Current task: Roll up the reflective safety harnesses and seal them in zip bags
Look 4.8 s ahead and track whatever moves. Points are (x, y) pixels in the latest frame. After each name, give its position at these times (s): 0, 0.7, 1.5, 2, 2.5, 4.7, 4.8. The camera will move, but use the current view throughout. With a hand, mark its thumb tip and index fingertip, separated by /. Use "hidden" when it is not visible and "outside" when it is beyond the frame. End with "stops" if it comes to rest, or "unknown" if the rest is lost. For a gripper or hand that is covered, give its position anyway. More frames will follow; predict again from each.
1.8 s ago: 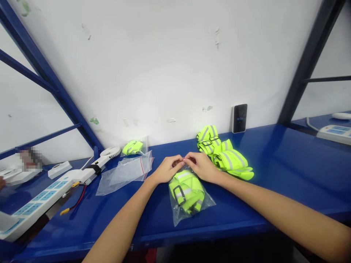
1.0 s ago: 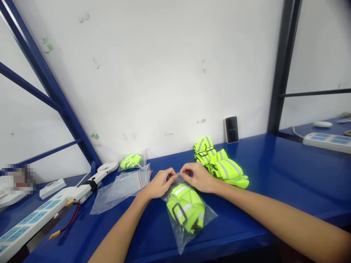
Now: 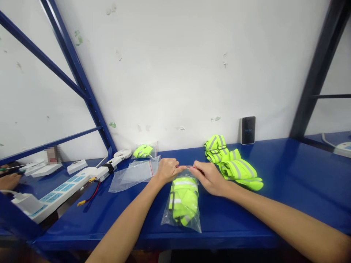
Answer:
reflective harness in zip bag: (184, 199) (171, 161) (167, 151) stops
neon yellow reflective harness: (241, 172) (241, 172) (241, 172) (241, 172) (204, 186) (197, 185) (203, 187)
clear zip bag: (138, 172) (138, 172) (135, 180) (143, 181) stops
left hand: (186, 167)/(174, 174) (152, 153)/(153, 157) (160, 158)/(157, 160) (181, 159)/(180, 162) (198, 175)/(201, 171) (181, 156)/(185, 153) (191, 165)/(184, 149)
right hand: (191, 169)/(200, 177) (185, 140)/(185, 146) (166, 171)/(166, 170) (248, 168)/(243, 160) (206, 187)/(199, 173) (200, 158)/(198, 157) (203, 154)/(201, 156)

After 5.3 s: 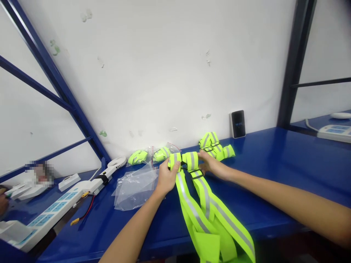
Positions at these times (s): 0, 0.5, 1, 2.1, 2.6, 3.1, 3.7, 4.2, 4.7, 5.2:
neon yellow reflective harness: (192, 186) (197, 188) (200, 184) (197, 186) (197, 186) (198, 187) (198, 188) (197, 189) (194, 185) (195, 185)
left hand: (178, 161)/(179, 159) (185, 164)/(188, 158) (190, 170)/(190, 163) (184, 168)/(184, 166) (189, 167)/(188, 162) (188, 167)/(190, 163) (191, 169)/(191, 164) (191, 170)/(189, 164) (190, 169)/(188, 163) (192, 170)/(188, 160)
right hand: (197, 154)/(188, 158) (200, 167)/(190, 163) (196, 161)/(194, 162) (193, 167)/(188, 160) (193, 167)/(189, 163) (195, 166)/(190, 163) (196, 167)/(195, 169) (193, 168)/(186, 165) (192, 168)/(186, 168) (192, 168)/(187, 161)

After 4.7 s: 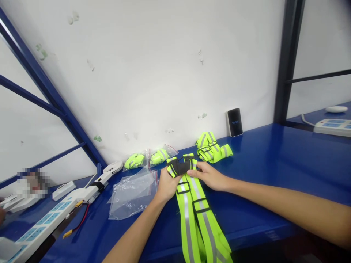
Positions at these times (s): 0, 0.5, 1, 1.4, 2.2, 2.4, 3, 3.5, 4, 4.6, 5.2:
neon yellow reflective harness: (191, 190) (192, 190) (192, 189) (194, 187) (193, 187) (193, 187) (194, 186) (192, 180) stops
left hand: (187, 173)/(185, 166) (189, 173)/(184, 163) (188, 174)/(185, 162) (185, 169)/(186, 165) (184, 169)/(178, 159) (185, 169)/(179, 159) (182, 171)/(179, 166) (185, 169)/(183, 159) (181, 165)/(177, 156) stops
right hand: (188, 172)/(183, 171) (188, 172)/(183, 164) (188, 170)/(185, 163) (190, 168)/(188, 162) (188, 173)/(187, 159) (188, 173)/(187, 160) (191, 163)/(187, 159) (190, 165)/(189, 150) (190, 168)/(192, 170) (186, 173)/(190, 174) (189, 169)/(187, 157)

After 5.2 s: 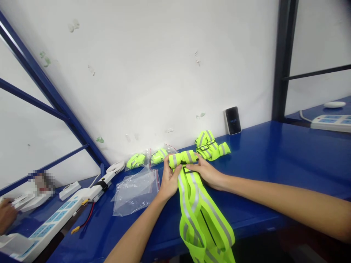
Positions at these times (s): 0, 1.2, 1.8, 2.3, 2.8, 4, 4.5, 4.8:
neon yellow reflective harness: (189, 179) (191, 176) (187, 173) (188, 173) (186, 169) (184, 164) stops
left hand: (180, 165)/(174, 155) (189, 175)/(184, 160) (181, 167)/(177, 157) (182, 171)/(179, 160) (182, 165)/(182, 159) (178, 161)/(177, 155) (180, 163)/(177, 155) (185, 170)/(180, 157)
right hand: (187, 167)/(185, 155) (189, 164)/(188, 146) (187, 164)/(185, 159) (190, 162)/(187, 156) (192, 168)/(186, 151) (186, 170)/(184, 162) (185, 164)/(187, 153) (186, 165)/(186, 156)

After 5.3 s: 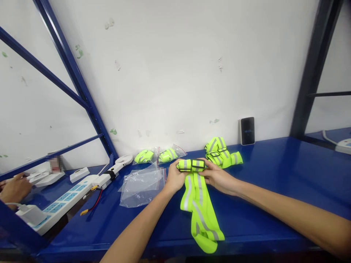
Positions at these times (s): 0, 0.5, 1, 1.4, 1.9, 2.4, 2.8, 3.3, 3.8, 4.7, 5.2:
neon yellow reflective harness: (192, 171) (194, 172) (198, 167) (195, 163) (194, 164) (197, 167) (197, 170) (194, 164) (191, 161) (195, 167) (198, 170)
left hand: (192, 172)/(188, 167) (191, 173)/(190, 163) (188, 162)/(185, 153) (191, 165)/(187, 154) (191, 169)/(185, 156) (189, 168)/(191, 163) (194, 171)/(193, 165) (195, 169)/(191, 160) (190, 164)/(185, 154) (194, 171)/(188, 158) (200, 180)/(192, 155)
right hand: (199, 174)/(195, 161) (199, 167)/(197, 164) (204, 170)/(202, 159) (201, 170)/(203, 148) (200, 172)/(195, 162) (200, 174)/(197, 159) (201, 164)/(197, 159) (198, 168)/(195, 162) (195, 175)/(193, 174) (197, 178)/(194, 159) (198, 181)/(199, 163)

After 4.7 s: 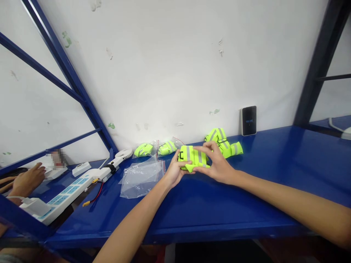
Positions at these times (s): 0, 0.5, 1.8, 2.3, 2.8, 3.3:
neon yellow reflective harness: (193, 158) (196, 161) (195, 164) (198, 159) (198, 165) (199, 165)
clear zip bag: (142, 179) (142, 179) (153, 175) (165, 158) (164, 164) (164, 166)
left hand: (193, 162)/(186, 149) (198, 171)/(190, 146) (171, 188)/(172, 156) (191, 171)/(190, 144) (201, 184)/(203, 156) (196, 180)/(201, 152)
right hand: (195, 168)/(192, 150) (196, 171)/(198, 154) (194, 170)/(189, 151) (198, 163)/(198, 146) (195, 170)/(194, 156) (194, 168)/(200, 157)

